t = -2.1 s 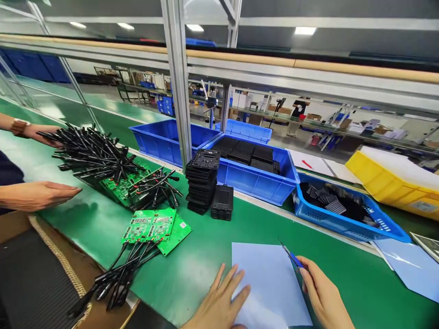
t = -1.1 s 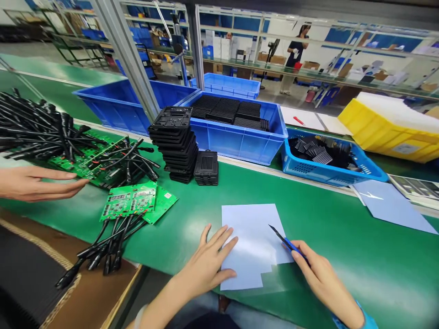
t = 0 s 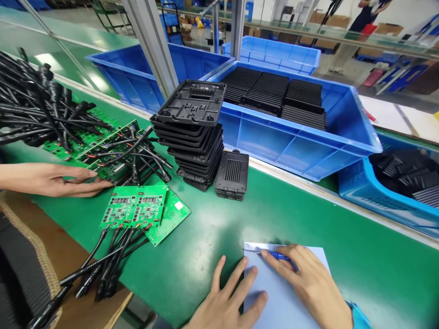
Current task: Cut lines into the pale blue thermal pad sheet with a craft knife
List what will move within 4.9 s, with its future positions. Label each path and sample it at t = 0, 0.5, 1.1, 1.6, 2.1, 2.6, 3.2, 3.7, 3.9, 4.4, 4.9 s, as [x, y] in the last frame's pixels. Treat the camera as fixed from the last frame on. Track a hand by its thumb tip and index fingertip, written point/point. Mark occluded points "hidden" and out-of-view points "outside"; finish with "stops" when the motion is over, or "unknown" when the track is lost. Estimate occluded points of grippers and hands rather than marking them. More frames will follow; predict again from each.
blue craft knife: [277, 256] [275, 255] [276, 254] [283, 253] [299, 254] [319, 255] [344, 258] [371, 260] [385, 267] [279, 264] [274, 265]
left hand: [251, 301]/[264, 293] [257, 303]/[266, 294] [258, 301]/[266, 295] [258, 303]/[266, 296] [257, 303]/[265, 295] [254, 306]/[264, 297] [257, 317]/[262, 297] [256, 323]/[262, 297] [257, 313]/[263, 297] [257, 307]/[264, 297] [258, 309]/[264, 298]
right hand: [284, 270]/[264, 252] [283, 270]/[263, 250] [285, 267]/[265, 249] [292, 267]/[272, 249] [307, 268]/[286, 250] [325, 264]/[304, 250] [349, 265]/[325, 250] [383, 270]/[352, 254] [382, 281]/[356, 259] [288, 277]/[268, 261] [283, 275]/[262, 262]

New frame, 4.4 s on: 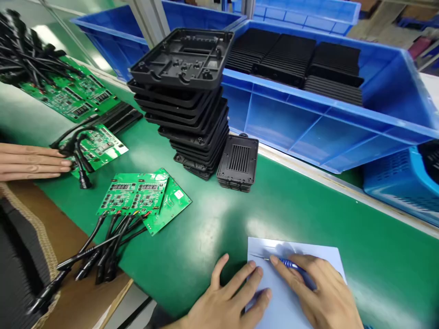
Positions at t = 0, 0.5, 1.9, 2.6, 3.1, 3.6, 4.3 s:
blue craft knife: [287, 263] [281, 263] [337, 267] [389, 278] [318, 285] [283, 273] [286, 271]
left hand: [259, 303]/[267, 293] [260, 305]/[267, 294] outside/[266, 294] outside/[266, 293] outside/[269, 293] outside/[269, 292] outside/[267, 293]
right hand: [295, 277]/[274, 259] [290, 275]/[267, 259] [344, 280]/[322, 261] [397, 288]/[368, 268] [319, 299]/[296, 280] [293, 284]/[269, 270] [295, 280]/[271, 266]

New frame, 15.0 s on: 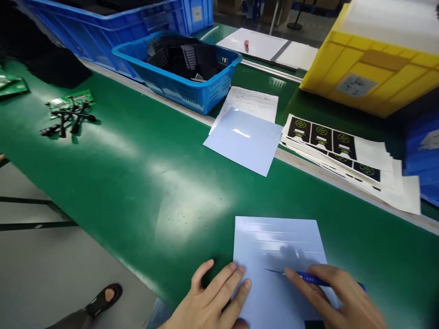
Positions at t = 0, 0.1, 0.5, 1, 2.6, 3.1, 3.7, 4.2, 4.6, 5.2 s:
blue craft knife: hidden [289, 276] [268, 269] [272, 268] [378, 274] [297, 288] [269, 276] [276, 277] [299, 279] [342, 284]
left hand: [253, 316]/[251, 285] [252, 321]/[249, 285] [252, 320]/[250, 284] [252, 318]/[249, 286] [251, 313]/[252, 287] outside/[248, 307] outside/[266, 324] outside/[263, 325] outside/[263, 324] outside/[263, 323]

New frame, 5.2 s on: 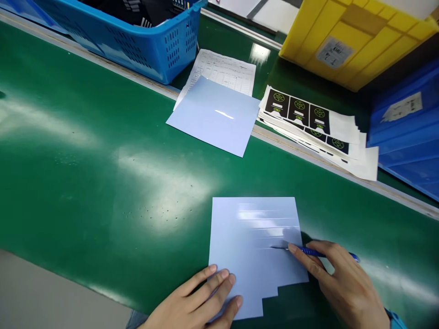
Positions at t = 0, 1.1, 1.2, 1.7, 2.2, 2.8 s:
blue craft knife: [312, 252] [250, 271] [248, 270] [252, 267] [286, 264] [330, 259]
left hand: outside/[241, 301] [230, 323]/[240, 298] [229, 321]/[240, 299] [228, 323]/[240, 300] outside/[239, 300] outside/[241, 299]
right hand: [323, 263]/[293, 246] [256, 294]/[233, 267] [249, 301]/[232, 266] [257, 292]/[233, 265] [295, 276]/[267, 258] [340, 267]/[311, 252]

